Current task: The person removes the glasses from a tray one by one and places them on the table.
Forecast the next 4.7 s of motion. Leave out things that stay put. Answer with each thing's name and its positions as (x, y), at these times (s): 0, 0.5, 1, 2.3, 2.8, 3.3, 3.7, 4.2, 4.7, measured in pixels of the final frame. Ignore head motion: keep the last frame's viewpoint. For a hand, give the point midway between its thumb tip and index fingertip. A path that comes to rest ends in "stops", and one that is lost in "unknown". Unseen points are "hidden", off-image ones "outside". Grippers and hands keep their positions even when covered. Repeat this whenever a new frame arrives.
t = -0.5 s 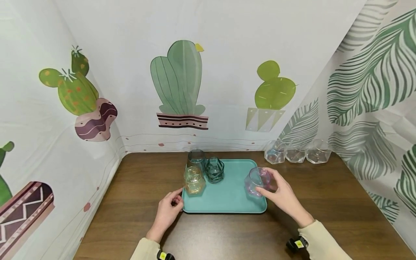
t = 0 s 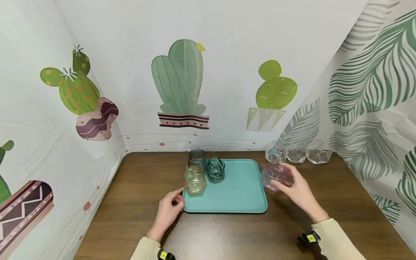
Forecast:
purple faceted glass: (274, 177) (289, 174) (304, 173) (335, 172) (334, 170) stops
right hand: (278, 174) (293, 172) (309, 171) (343, 168) (343, 166) (343, 166) (345, 167) (350, 170) (342, 172)

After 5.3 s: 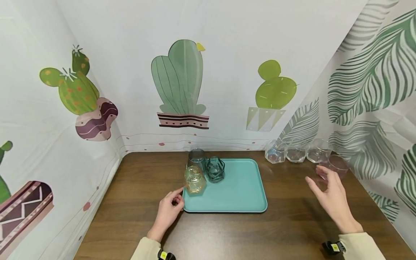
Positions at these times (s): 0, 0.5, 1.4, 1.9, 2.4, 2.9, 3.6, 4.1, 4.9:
amber faceted glass: (195, 180) (195, 180) (195, 180) (195, 180) (195, 180) (195, 180) (195, 179) (194, 180) (203, 187)
right hand: (315, 175) (290, 175) (244, 174) (225, 177) (208, 177) (199, 179) (194, 176) (193, 177) (202, 185)

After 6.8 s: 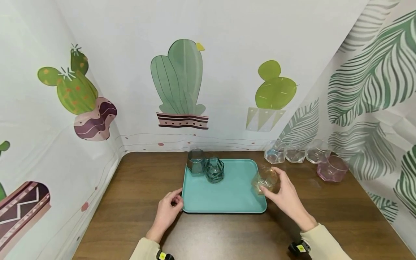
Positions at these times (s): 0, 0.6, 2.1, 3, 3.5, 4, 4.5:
amber faceted glass: (265, 182) (282, 179) (307, 169) stops
right hand: (269, 178) (286, 174) (312, 165) (319, 163) (308, 161) (279, 163) (248, 167)

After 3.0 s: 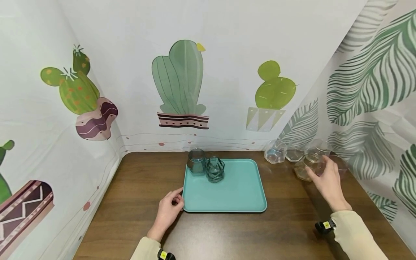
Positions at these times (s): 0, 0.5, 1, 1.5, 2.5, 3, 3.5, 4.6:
dark green twisted glass: (215, 170) (215, 170) (215, 170) (215, 170) (216, 169) (215, 168) (219, 172) (255, 176)
right hand: (318, 163) (307, 161) (279, 163) (248, 166) (218, 167) (215, 166) (219, 169) (256, 174)

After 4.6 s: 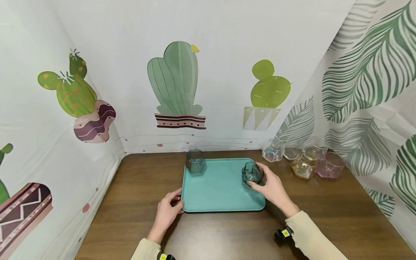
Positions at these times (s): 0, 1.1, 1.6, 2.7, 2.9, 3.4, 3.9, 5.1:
dark green twisted glass: (252, 175) (281, 169) stops
right hand: (254, 173) (285, 165) (284, 165) (286, 163) (287, 161) (271, 159) (250, 162) (215, 163)

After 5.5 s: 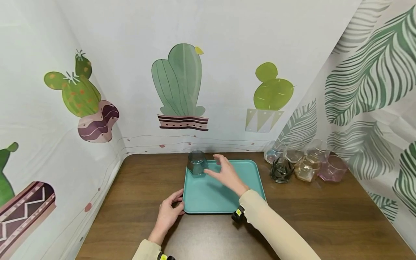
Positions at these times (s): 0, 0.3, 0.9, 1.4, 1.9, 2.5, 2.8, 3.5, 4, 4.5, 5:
smoky blue faceted glass: (198, 163) (198, 163) (198, 163) (198, 163) (202, 166) (210, 171) (220, 175) (240, 182) (260, 187) (282, 188) (291, 189)
right hand: (210, 163) (204, 162) (199, 159) (199, 159) (202, 163) (211, 169) (220, 172) (240, 179) (262, 185) (286, 185) (294, 187)

